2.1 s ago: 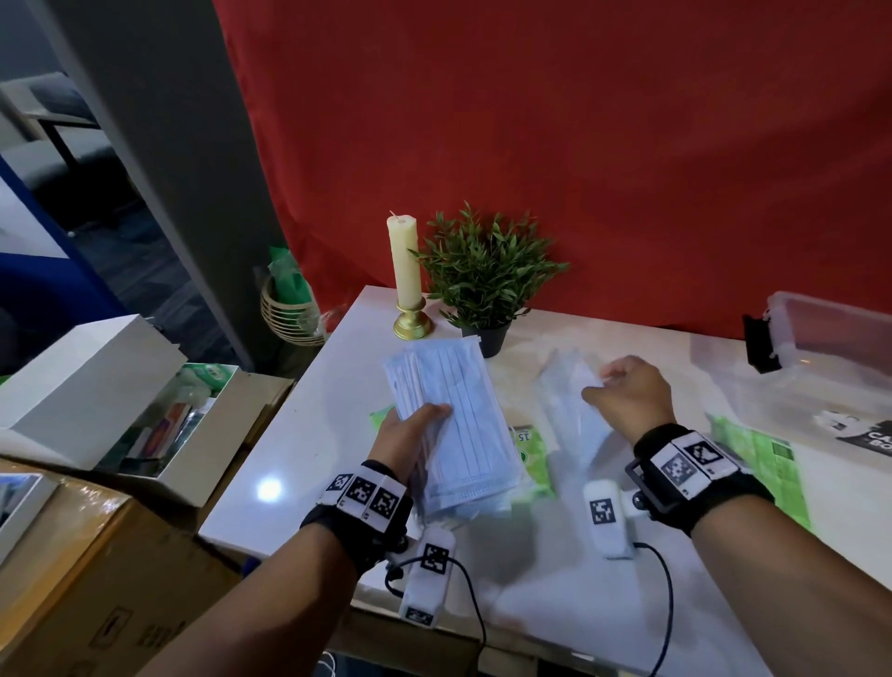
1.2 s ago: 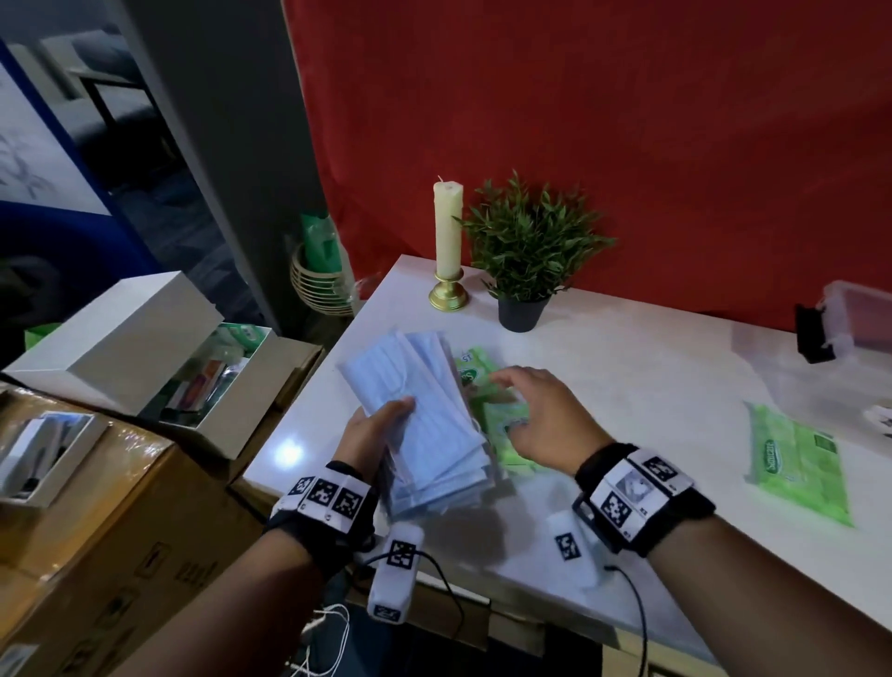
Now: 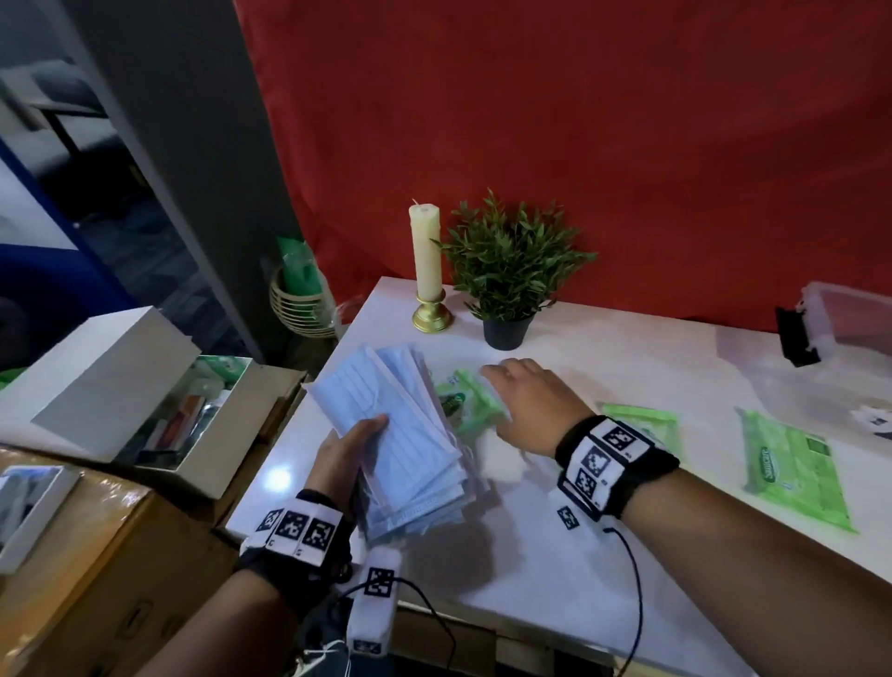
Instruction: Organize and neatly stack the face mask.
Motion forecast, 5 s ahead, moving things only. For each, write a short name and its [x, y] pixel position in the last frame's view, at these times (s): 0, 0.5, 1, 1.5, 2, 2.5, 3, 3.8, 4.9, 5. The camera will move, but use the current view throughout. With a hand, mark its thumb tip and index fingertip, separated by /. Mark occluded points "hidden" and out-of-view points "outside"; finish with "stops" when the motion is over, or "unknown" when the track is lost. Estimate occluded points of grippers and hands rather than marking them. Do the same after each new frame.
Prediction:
stack of blue face masks: [396, 438] [339, 457] [475, 433] [515, 434] [566, 432] [566, 438] [573, 441] [541, 421] [580, 426] [579, 429]
green wet wipe pack: [470, 402] [430, 419] [623, 415] [647, 444] [674, 461] [674, 461] [674, 461] [674, 461] hidden hidden
green wet wipe pack: [794, 468] [794, 468] [794, 468] [794, 468] [774, 436] [801, 481] [806, 512] [701, 448] [832, 493] [832, 493]
left hand: [393, 418]/[386, 428] [335, 433]/[332, 447] [476, 412]/[466, 423] [516, 412]/[504, 417] [572, 407]/[556, 416] [570, 412]/[555, 418] [577, 415]/[564, 421] [552, 397]/[533, 402] [590, 503]/[567, 413] [587, 509]/[558, 420]
right hand: [497, 416]/[486, 365] [447, 455]/[451, 403] [576, 408]/[641, 396] [604, 430]/[681, 433] [748, 431]/[813, 436] [774, 459]/[803, 477] [815, 486]/[837, 505] [627, 432]/[702, 422] [578, 481]/[593, 416] [581, 483]/[593, 412]

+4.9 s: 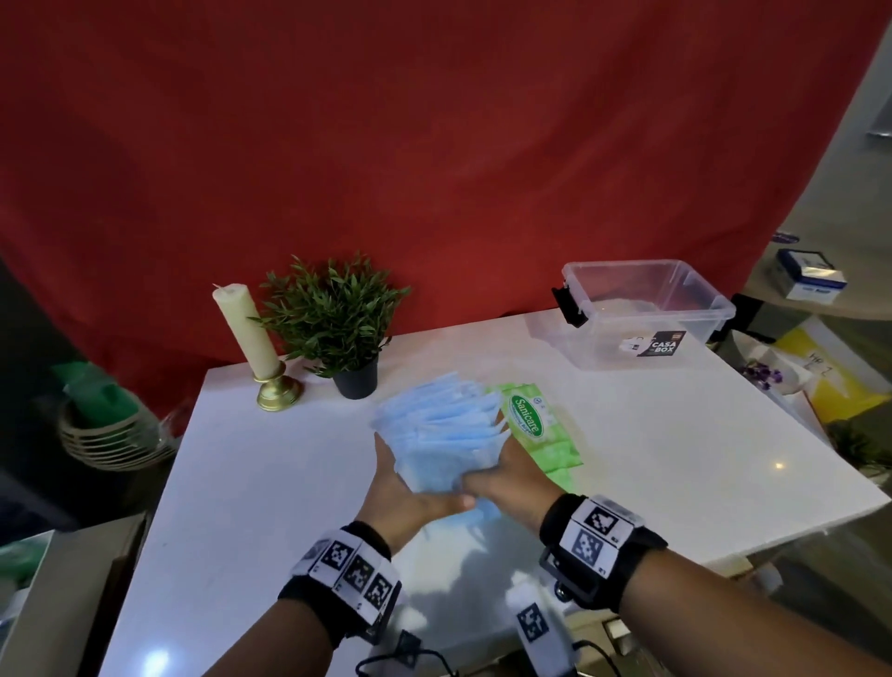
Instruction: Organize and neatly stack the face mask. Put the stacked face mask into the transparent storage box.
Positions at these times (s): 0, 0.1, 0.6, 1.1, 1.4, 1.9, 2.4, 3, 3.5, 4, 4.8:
stack of blue face masks: [443, 440] [444, 443] [450, 442] [449, 455] [448, 449] [446, 460] [454, 460] [422, 474] [414, 488] [419, 491] [497, 356]
left hand: [473, 502]/[432, 433] [474, 509]/[428, 442] [472, 499]/[429, 424] [480, 487]/[449, 421] [475, 470]/[453, 420] [471, 467]/[449, 433] [460, 495]/[429, 430] [382, 495]/[389, 445] [387, 505]/[390, 443] [382, 506]/[394, 451] [469, 380]/[473, 327]
right hand: [456, 488]/[451, 426] [459, 489]/[449, 423] [464, 439]/[485, 363] [456, 406]/[440, 386] [453, 398]/[431, 384] [472, 456]/[404, 378] [466, 439]/[429, 368] [449, 479]/[420, 408] [442, 491]/[423, 444] [447, 499]/[432, 449] [524, 366]/[510, 329]

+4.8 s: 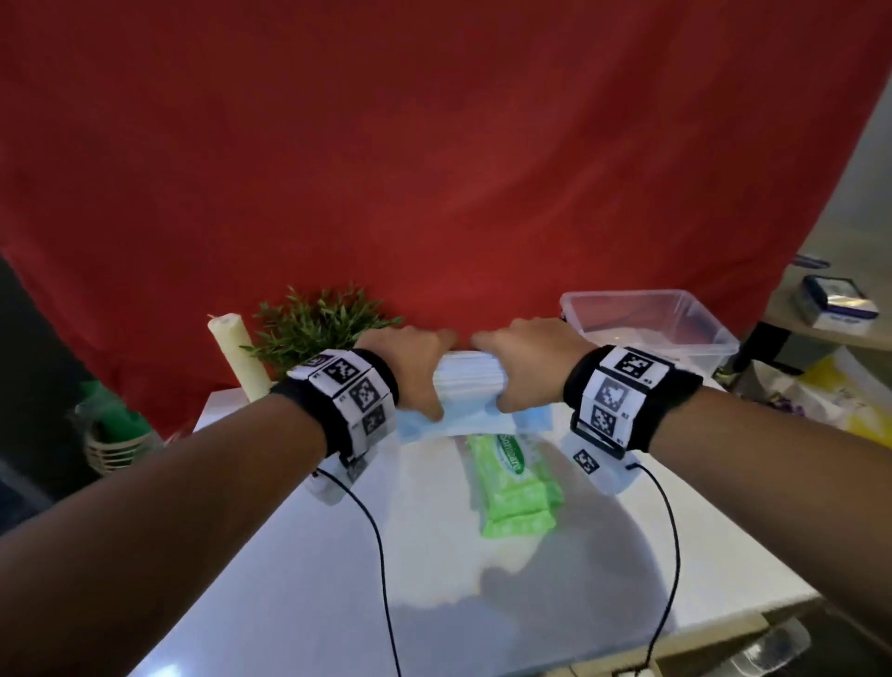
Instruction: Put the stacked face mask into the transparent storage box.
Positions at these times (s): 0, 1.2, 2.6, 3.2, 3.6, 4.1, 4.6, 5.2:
stack of blue face masks: [470, 394] [643, 306] [630, 319] [640, 318] [637, 315] [634, 307] [614, 325] [614, 325]
left hand: [438, 418]/[448, 362] [614, 325]/[604, 306] [598, 337]/[599, 311] [599, 328]/[605, 318] [602, 324]/[600, 319] [604, 346]/[598, 346] [588, 310]/[583, 308] [489, 394]/[470, 363]
right hand: [496, 405]/[484, 365] [657, 315]/[647, 302] [649, 347]/[636, 348] [645, 345]/[643, 351] [640, 341]/[644, 348] [643, 341]/[639, 352] [603, 303]/[602, 313] [522, 385]/[529, 379]

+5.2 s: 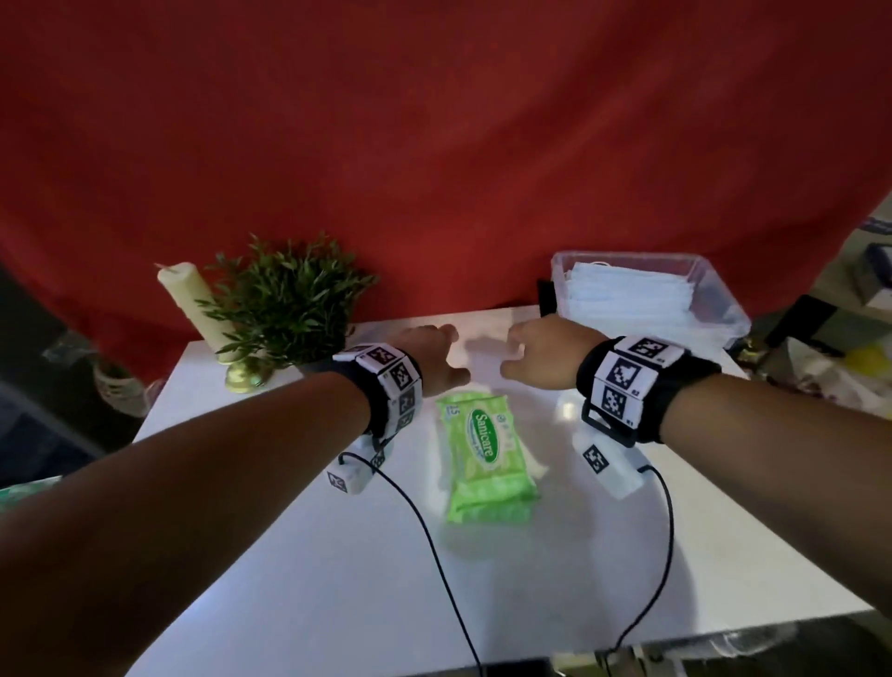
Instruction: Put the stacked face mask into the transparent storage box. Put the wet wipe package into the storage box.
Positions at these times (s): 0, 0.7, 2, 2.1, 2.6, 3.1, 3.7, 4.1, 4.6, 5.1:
stack of blue face masks: [627, 296] [627, 296] [627, 296] [627, 296] [627, 296] [627, 296] [627, 296] [627, 296] [627, 296] [669, 252]
green wet wipe pack: [493, 514] [484, 512] [489, 452] [495, 444] [616, 225] [650, 251] [642, 268] [632, 292] [643, 300] [661, 303]
green wet wipe pack: [493, 500] [483, 493] [490, 447] [496, 440] [612, 240] [650, 264] [640, 281] [630, 302] [641, 314] [657, 316]
green wet wipe pack: [485, 447] [485, 451] [492, 445] [497, 437] [610, 260] [651, 287] [647, 304] [639, 318] [645, 322] [659, 325]
left hand: [468, 368]/[453, 330] [453, 436]/[474, 379] [473, 465]/[485, 409] [480, 457]/[490, 407] [592, 288]/[581, 228] [669, 204]/[624, 247] [669, 210]/[634, 243] [663, 219]/[638, 265] [629, 335]/[625, 302] [614, 296]/[602, 288]
right hand: [502, 363]/[514, 355] [462, 447]/[490, 457] [502, 477]/[506, 421] [505, 468]/[509, 417] [620, 284]/[630, 238] [662, 303]/[640, 265] [660, 319]/[628, 296] [648, 324]/[619, 293] [661, 332]/[655, 322] [651, 311]/[653, 312]

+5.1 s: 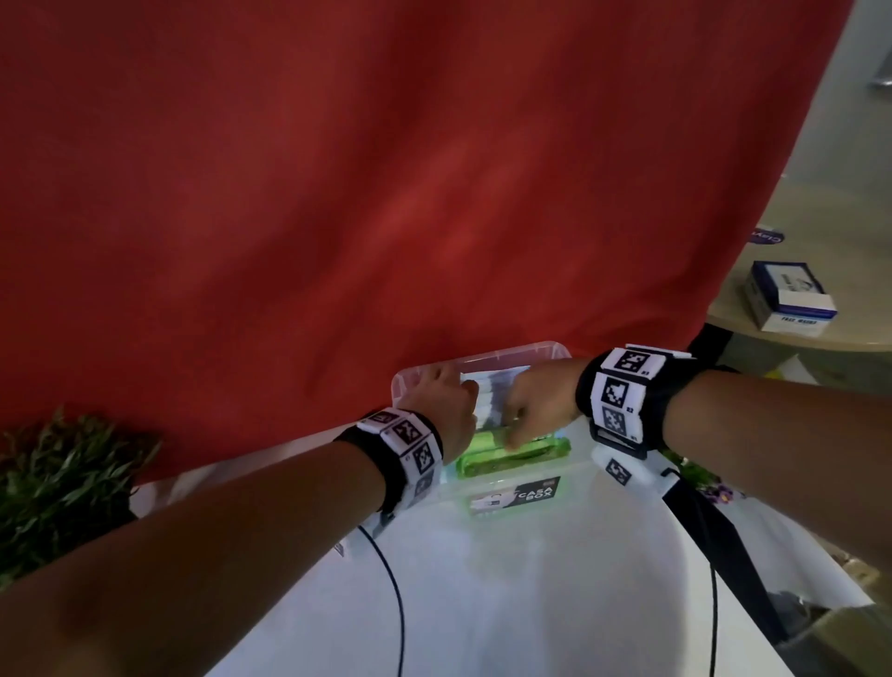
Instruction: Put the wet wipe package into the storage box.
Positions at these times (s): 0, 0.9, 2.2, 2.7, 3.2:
left hand: [470, 414]/[462, 397] [440, 400]/[462, 391] [465, 425]/[467, 416] [465, 414]/[461, 412] [494, 434]/[461, 384]
right hand: [504, 443]/[516, 430] [542, 406]/[542, 402] [539, 404]/[549, 401] [525, 403]/[542, 400] [513, 399]/[526, 394]

